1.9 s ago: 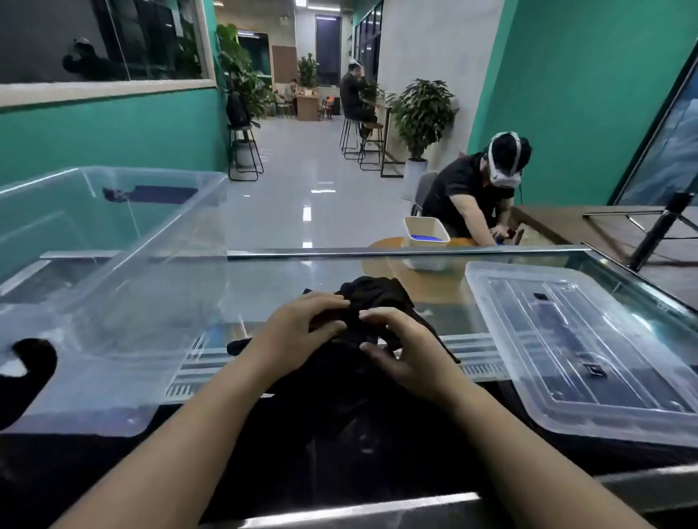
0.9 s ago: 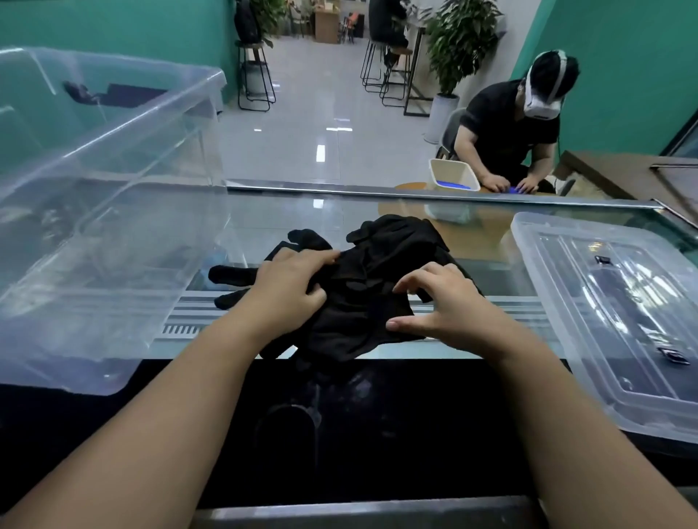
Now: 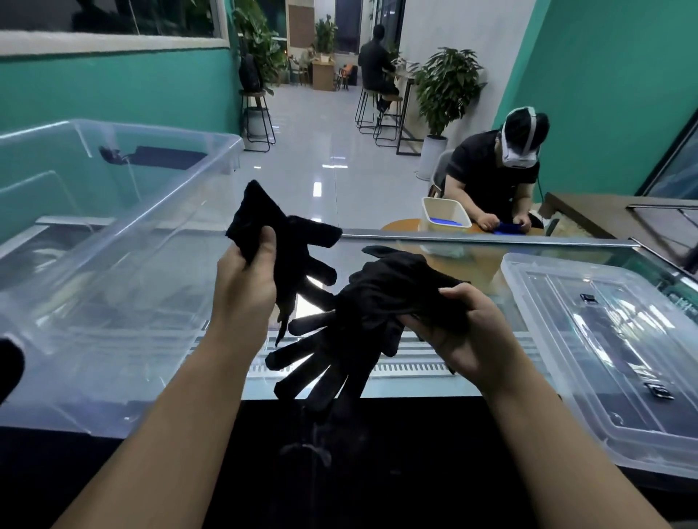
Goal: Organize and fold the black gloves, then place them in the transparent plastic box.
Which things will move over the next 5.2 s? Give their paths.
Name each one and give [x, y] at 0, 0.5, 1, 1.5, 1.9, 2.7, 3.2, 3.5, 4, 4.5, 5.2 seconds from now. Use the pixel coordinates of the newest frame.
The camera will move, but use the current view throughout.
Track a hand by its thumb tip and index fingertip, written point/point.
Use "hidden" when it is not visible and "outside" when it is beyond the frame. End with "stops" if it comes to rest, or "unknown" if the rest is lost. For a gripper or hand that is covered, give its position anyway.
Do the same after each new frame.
pair of black gloves: [344, 275] [374, 297] [378, 294] [370, 292] [389, 283] [329, 315] [340, 345] [342, 354] [331, 351] [338, 352] [337, 364]
left hand: [270, 221]/[295, 230] [358, 307]/[383, 258] [393, 306]/[395, 259] [333, 280]/[350, 267] [350, 335]/[373, 311] [308, 291]/[329, 287] [309, 318]/[320, 317] [294, 334]/[308, 333] [301, 331]/[308, 335] [285, 334]/[306, 331] [291, 344]/[308, 345]
right hand: [434, 291]/[399, 278] [377, 287]/[344, 272] [393, 288]/[356, 270] [382, 289]/[370, 287] [403, 301]/[393, 249] [371, 331]/[339, 292] [358, 322]/[359, 307] [363, 338]/[390, 299] [332, 396]/[327, 382] [342, 387]/[338, 382] [373, 335]/[382, 318]

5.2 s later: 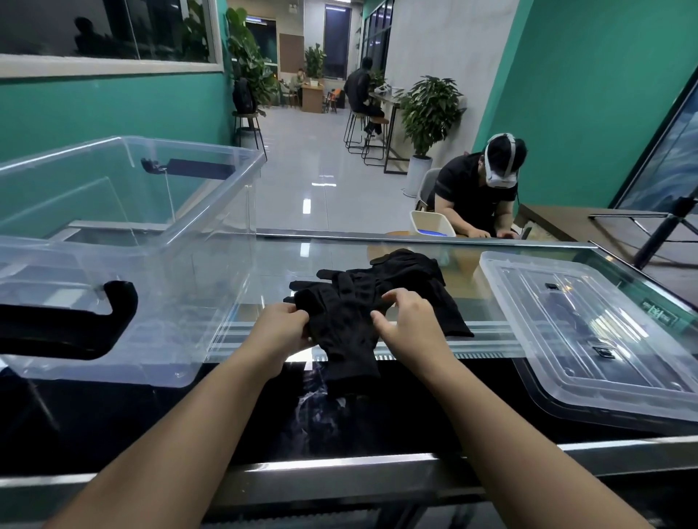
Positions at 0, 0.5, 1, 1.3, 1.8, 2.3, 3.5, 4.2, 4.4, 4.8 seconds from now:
pair of black gloves: [345, 336] [347, 346] [344, 344] [341, 345] [347, 351] [357, 348] [366, 335] [364, 337] stops
left hand: [306, 320]/[321, 320] [324, 313]/[341, 315] [311, 313]/[328, 317] [311, 304]/[323, 315] [326, 328]/[325, 315] [322, 349]/[352, 333] [355, 348]/[349, 346] [350, 338]/[344, 325] [356, 344]/[358, 340] [357, 367]/[359, 332]
right hand: [374, 311]/[381, 300] [354, 298]/[356, 304] [347, 288]/[353, 292] [335, 293]/[351, 283] [340, 339]/[333, 316] [380, 339]/[352, 318] [372, 354]/[371, 348] [379, 343]/[385, 331] [383, 350]/[371, 345] [365, 369]/[367, 329]

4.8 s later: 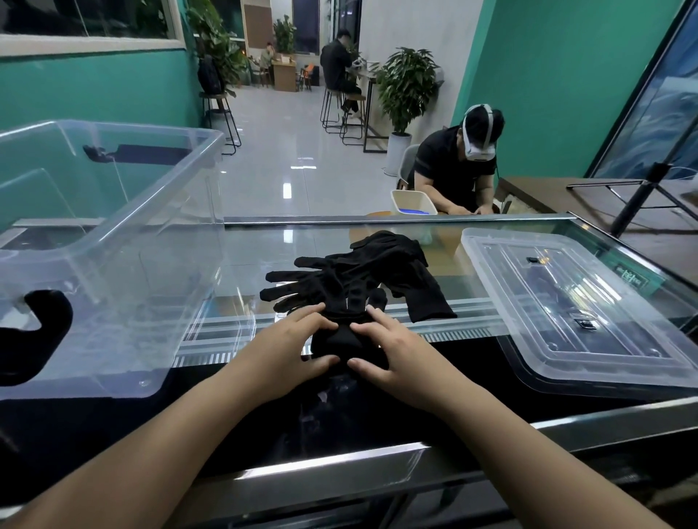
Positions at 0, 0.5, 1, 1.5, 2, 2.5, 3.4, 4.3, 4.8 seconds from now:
pair of black gloves: [345, 330] [343, 342] [343, 353] [346, 347] [341, 328] [338, 335] [333, 293] [262, 152] [151, 163]
left hand: [339, 358]/[340, 321] [332, 377]/[333, 327] [333, 392]/[331, 358] [341, 347]/[335, 359] [328, 308]/[306, 332] [323, 331]/[307, 325] [323, 289]/[333, 279] [230, 133]/[246, 129] [104, 132]/[131, 138]
right hand: [347, 360]/[347, 318] [359, 385]/[349, 347] [364, 407]/[350, 365] [371, 363]/[361, 349] [363, 315]/[372, 331] [363, 328]/[365, 332] [356, 286]/[350, 286] [285, 143]/[264, 152] [153, 136]/[130, 120]

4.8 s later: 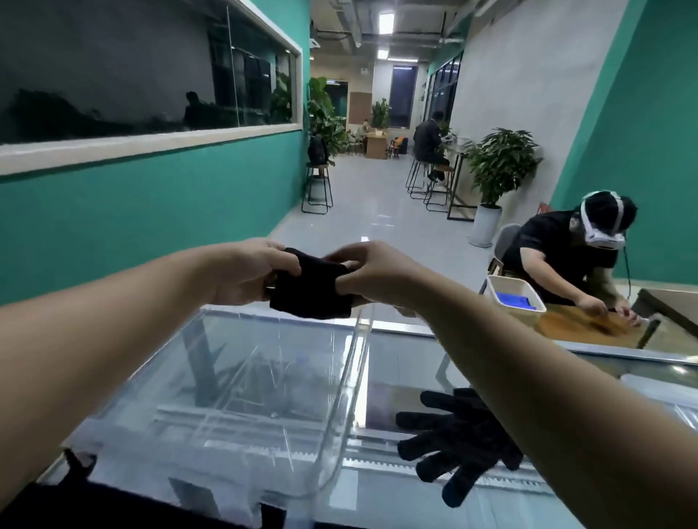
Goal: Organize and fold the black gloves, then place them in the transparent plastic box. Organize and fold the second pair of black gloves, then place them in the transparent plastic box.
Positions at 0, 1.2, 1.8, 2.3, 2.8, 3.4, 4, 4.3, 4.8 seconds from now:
pair of black gloves: [312, 286] [306, 368] [299, 361] [291, 354] stops
pair of black gloves: [467, 436] [467, 436] [467, 436] [467, 436] [467, 436] [490, 431] [477, 417] [473, 410] [443, 414]
left hand: [297, 279]/[312, 279] [284, 329]/[288, 327] unknown

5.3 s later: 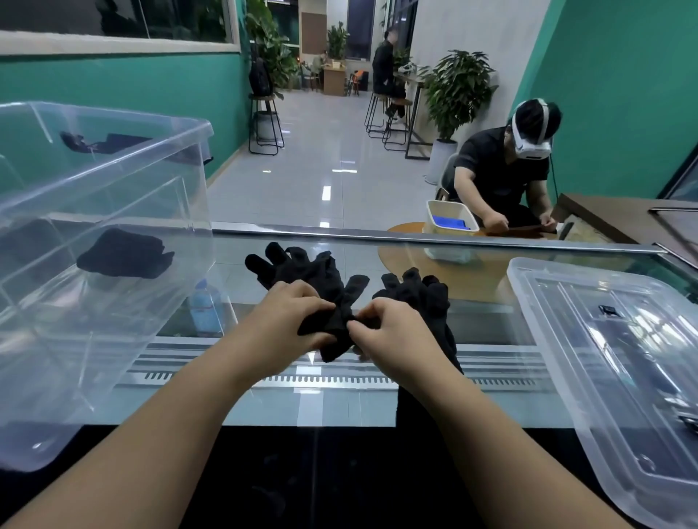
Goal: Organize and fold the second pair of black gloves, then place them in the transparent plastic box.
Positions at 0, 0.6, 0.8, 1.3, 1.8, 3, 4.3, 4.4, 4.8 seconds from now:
pair of black gloves: [318, 297] [323, 295] [324, 295] [328, 326] [329, 325] [318, 332] [321, 320] stops
left hand: [332, 336]/[337, 301] [351, 311]/[356, 286] [362, 330]/[355, 281] [364, 345]/[355, 352] [338, 338]/[327, 272] [341, 420]/[337, 323] [300, 311]/[298, 304] [299, 315]/[297, 314] [300, 321]/[302, 311]
right hand: [353, 322]/[354, 337] [351, 338]/[324, 329] [361, 338]/[339, 325] [351, 316]/[365, 294] [354, 329]/[336, 298] [343, 361]/[325, 343] [344, 328]/[350, 348] [341, 330]/[345, 344] [340, 329]/[329, 301]

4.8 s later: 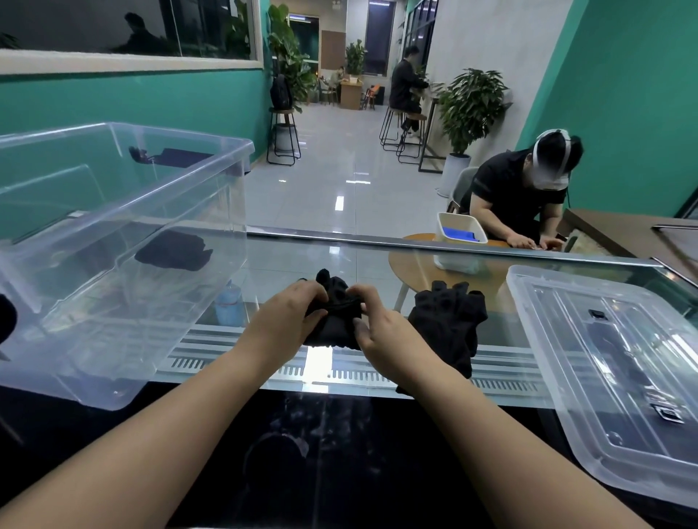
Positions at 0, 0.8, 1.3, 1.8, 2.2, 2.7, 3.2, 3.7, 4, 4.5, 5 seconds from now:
pair of black gloves: [335, 312] [334, 308] [333, 306] [328, 307] [319, 307] [326, 298] [285, 161] [123, 124] [133, 199] [161, 271] [155, 280]
left hand: [320, 311]/[322, 302] [325, 332]/[337, 306] [321, 294]/[318, 295] [313, 296]/[296, 312] [310, 302]/[298, 308] [315, 290]/[324, 297] [270, 148]/[283, 165] [101, 122]/[139, 118] [116, 193]/[125, 191] [138, 253]/[170, 258] [144, 260]/[157, 262]
right hand: [355, 318]/[346, 294] [347, 339]/[341, 312] [347, 298]/[349, 295] [341, 299]/[348, 306] [330, 296]/[349, 306] [341, 289]/[339, 293] [321, 157]/[316, 170] [150, 116]/[140, 115] [153, 190]/[148, 190] [179, 255]/[187, 258] [168, 260]/[178, 269]

